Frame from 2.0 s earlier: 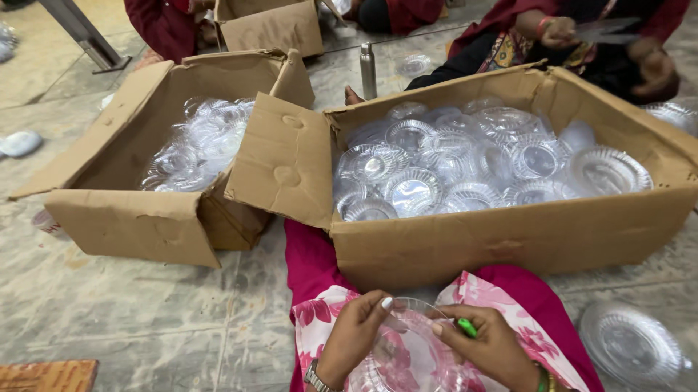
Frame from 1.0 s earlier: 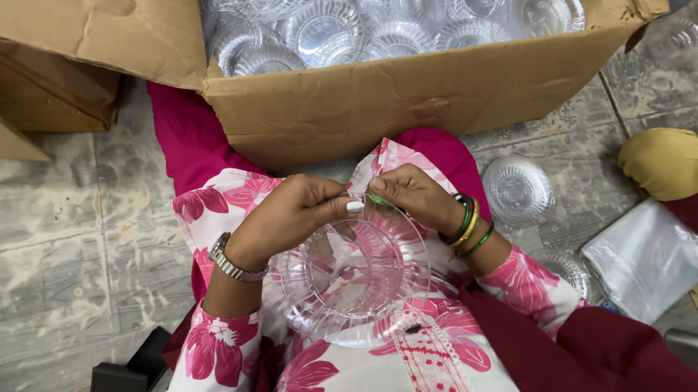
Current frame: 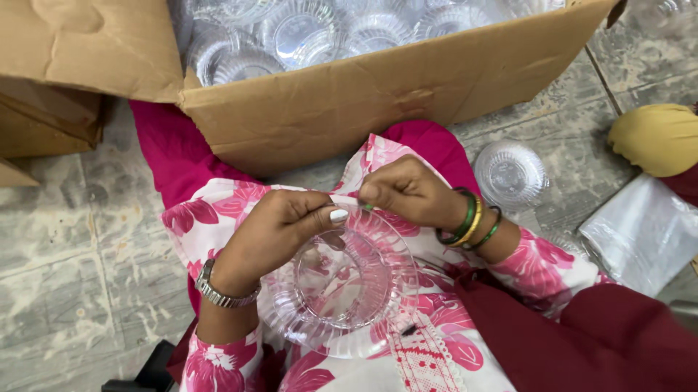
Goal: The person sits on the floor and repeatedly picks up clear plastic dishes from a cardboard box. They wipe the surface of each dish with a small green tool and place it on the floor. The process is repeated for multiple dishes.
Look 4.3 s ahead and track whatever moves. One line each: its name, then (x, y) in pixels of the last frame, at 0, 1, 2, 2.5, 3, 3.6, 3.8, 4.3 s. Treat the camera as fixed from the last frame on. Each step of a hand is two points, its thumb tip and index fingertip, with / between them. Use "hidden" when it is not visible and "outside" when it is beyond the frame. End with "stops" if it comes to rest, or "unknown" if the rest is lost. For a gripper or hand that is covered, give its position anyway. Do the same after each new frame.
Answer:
small green cutter tool: (366, 206) (382, 228) (365, 222) (358, 220) (356, 203) (414, 176) (444, 159) (572, 196)
clear plastic dish: (338, 274) (332, 277) (321, 269) (312, 270) (327, 261) (330, 199) (356, 167) (512, 178)
clear plastic dish: (336, 285) (327, 288) (313, 280) (306, 280) (321, 273) (321, 224) (334, 229) (341, 195)
left hand: (339, 216)/(345, 226) (330, 218)/(336, 228) (303, 210)/(310, 223) (299, 206)/(308, 217) (311, 201)/(320, 212) (275, 162)/(291, 179) (304, 173)/(310, 178) (304, 172)/(310, 164)
right hand: (372, 197)/(379, 211) (381, 220)/(395, 228) (367, 213)/(372, 226) (363, 215)/(373, 221) (363, 195)/(368, 208) (380, 189)/(375, 174) (415, 159)/(412, 152) (559, 186)/(567, 188)

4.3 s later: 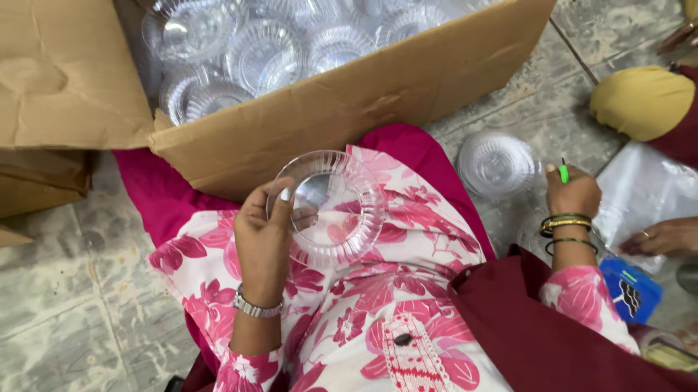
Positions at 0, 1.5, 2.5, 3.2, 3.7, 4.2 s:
small green cutter tool: (564, 173) (554, 166) (355, 214) (386, 238) (363, 222) (395, 255)
clear plastic dish: (326, 209) (281, 208) (353, 279) (369, 296) (343, 289) (313, 257)
left hand: (286, 192)/(291, 183) (242, 205)/(245, 198) (324, 231)/(340, 236) (335, 241)/(347, 250) (315, 231)/(330, 241) (281, 215)/(299, 223)
right hand: (549, 165)/(558, 166) (538, 166)/(536, 167) (357, 205)/(372, 218) (390, 237)/(401, 239) (370, 216)/(372, 224) (396, 246)/(404, 250)

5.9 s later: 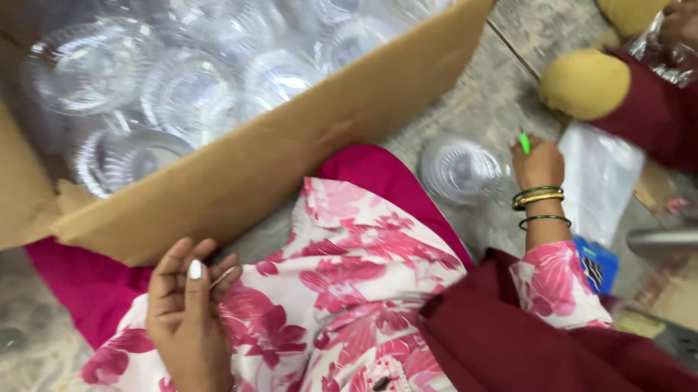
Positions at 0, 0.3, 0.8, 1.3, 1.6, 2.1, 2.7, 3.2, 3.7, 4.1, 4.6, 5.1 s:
small green cutter tool: (525, 144) (350, 24) (290, 43) outside outside (352, 159) (352, 170) (383, 165) (381, 171) (406, 156) (386, 207) (323, 241)
clear plastic dish: hidden hidden hidden (267, 12) (296, 6) (297, 224) (292, 231) (289, 177) (285, 177) (311, 153) (288, 194) (328, 341)
clear plastic dish: hidden hidden hidden (263, 17) (292, 12) (294, 251) (286, 277) (242, 304) (246, 293) (112, 156) (20, 74) (20, 74)
left hand: (195, 271)/(186, 246) (200, 258)/(197, 241) (243, 230)/(242, 215) (239, 209)/(238, 198) (235, 213)/(235, 198) (241, 250)/(240, 212) (233, 261)/(212, 228) (217, 286)/(164, 255) (217, 280)/(184, 248) (120, 187)/(30, 157) (216, 206)/(236, 186) (290, 276)/(305, 287)
right hand: (507, 141)/(516, 143) (352, 32)/(345, 23) (297, 59)/(295, 52) outside outside (325, 173)/(322, 166) (321, 179)/(323, 178) (347, 157)/(342, 144) (347, 163)/(341, 151) (374, 145)/(370, 134) (359, 198)/(348, 189) (323, 226)/(328, 246)

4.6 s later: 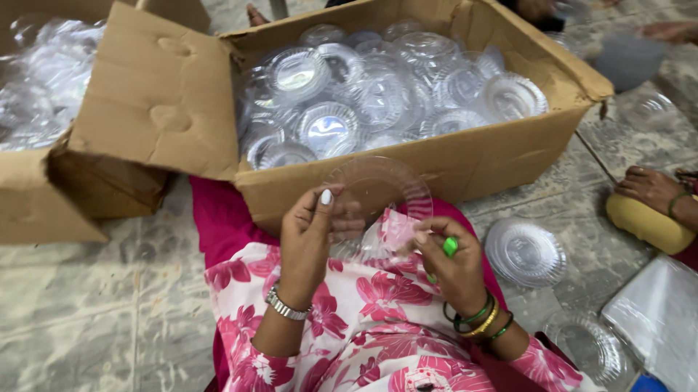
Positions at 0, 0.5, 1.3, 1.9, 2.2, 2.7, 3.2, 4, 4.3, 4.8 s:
small green cutter tool: (448, 248) (391, 251) (409, 287) (401, 268) (386, 240) (397, 237) (411, 249) (516, 148) (376, 117) (388, 115)
clear plastic dish: (376, 209) (368, 330) (356, 316) (356, 309) (348, 293) (323, 240) (364, 221) (511, 234) stops
left hand: (329, 196)/(344, 191) (360, 263)/(366, 281) (334, 255)/(345, 272) (323, 243)/(330, 257) (317, 235)/(325, 250) (275, 202)/(290, 215) (290, 215)/(301, 207) (274, 227)/(280, 222) (279, 231)/(286, 227) (305, 220)/(312, 214)
right hand: (428, 232)/(421, 224) (396, 237)/(392, 260) (411, 282)/(417, 291) (401, 265)/(399, 278) (391, 234)/(379, 249) (401, 232)/(392, 243) (392, 250)/(394, 222) (503, 151)/(506, 144) (376, 132)/(379, 108) (384, 139)/(383, 121)

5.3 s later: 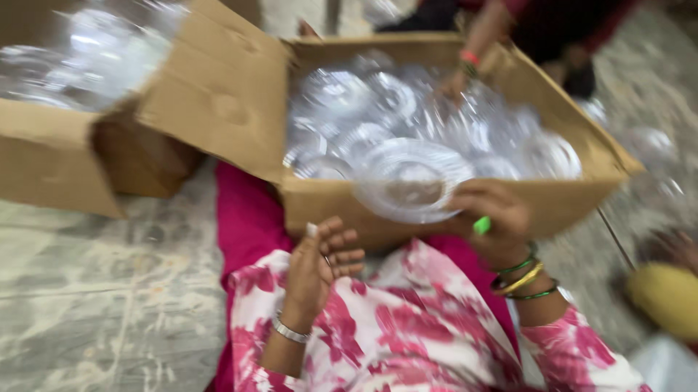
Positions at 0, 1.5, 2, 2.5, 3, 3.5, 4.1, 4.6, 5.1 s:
small green cutter tool: (481, 225) (540, 273) (541, 292) (592, 334) (485, 293) (616, 335) (495, 282) (569, 289) (612, 258)
clear plastic dish: (412, 179) (473, 228) (474, 243) (541, 312) (539, 314) (539, 314) hidden hidden hidden
clear plastic dish: (412, 181) (412, 264) (418, 261) (425, 280) (437, 292) (549, 308) (572, 323) (572, 323) hidden
clear plastic dish: (412, 183) (386, 262) (380, 260) (372, 273) (407, 284) (400, 273) (426, 283) (506, 255) (551, 305)
left hand: (314, 231)/(340, 225) (340, 264)/(327, 229) (334, 268)/(320, 236) (334, 273)/(328, 255) (369, 280)/(352, 272) (352, 265)/(351, 265) (359, 265)/(364, 269) (361, 269)/(366, 256) (328, 257)/(329, 244)
right hand: (453, 213)/(455, 205) (524, 249)/(525, 246) (526, 268)/(529, 260) (582, 323)/(589, 326) (461, 291)/(461, 286) (589, 325)/(587, 332) (460, 280)/(454, 272) (535, 279)/(538, 273) (582, 257)/(592, 254)

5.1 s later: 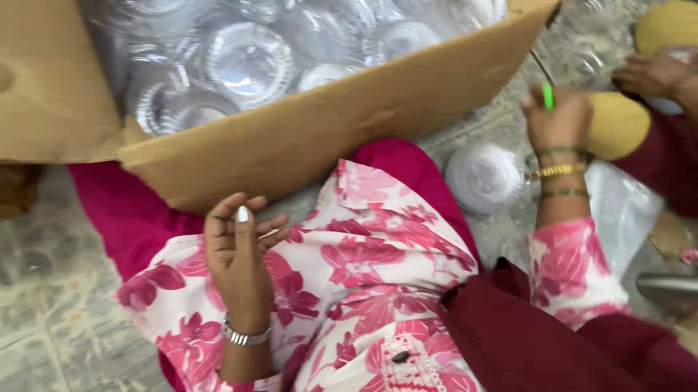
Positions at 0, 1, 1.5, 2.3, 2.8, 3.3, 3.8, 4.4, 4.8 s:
small green cutter tool: (548, 96) outside outside (361, 38) (404, 147) (394, 157) (413, 169) (469, 154) (538, 149)
clear plastic dish: hidden outside (167, 22) (293, 13) (341, 170) (322, 189) (330, 204) (373, 132) (472, 130)
small stack of clear plastic dishes: hidden outside (170, 27) (293, 19) (342, 173) (323, 192) (313, 215) (279, 223) (273, 226)
left hand: (242, 215)/(240, 198) (247, 216)/(257, 203) (279, 214)/(281, 203) (262, 162)/(268, 158) (311, 190)/(303, 163) (296, 206)/(283, 183) (301, 239)/(284, 214) (270, 250)/(249, 225) (265, 256)/(241, 228)
right hand: (519, 106)/(528, 98) outside (177, 36)/(183, 7) (332, 35)/(333, 13) (376, 168)/(368, 148) (363, 171)/(368, 167) (380, 172)/(377, 165) (439, 141)/(433, 132) (520, 141)/(521, 137)

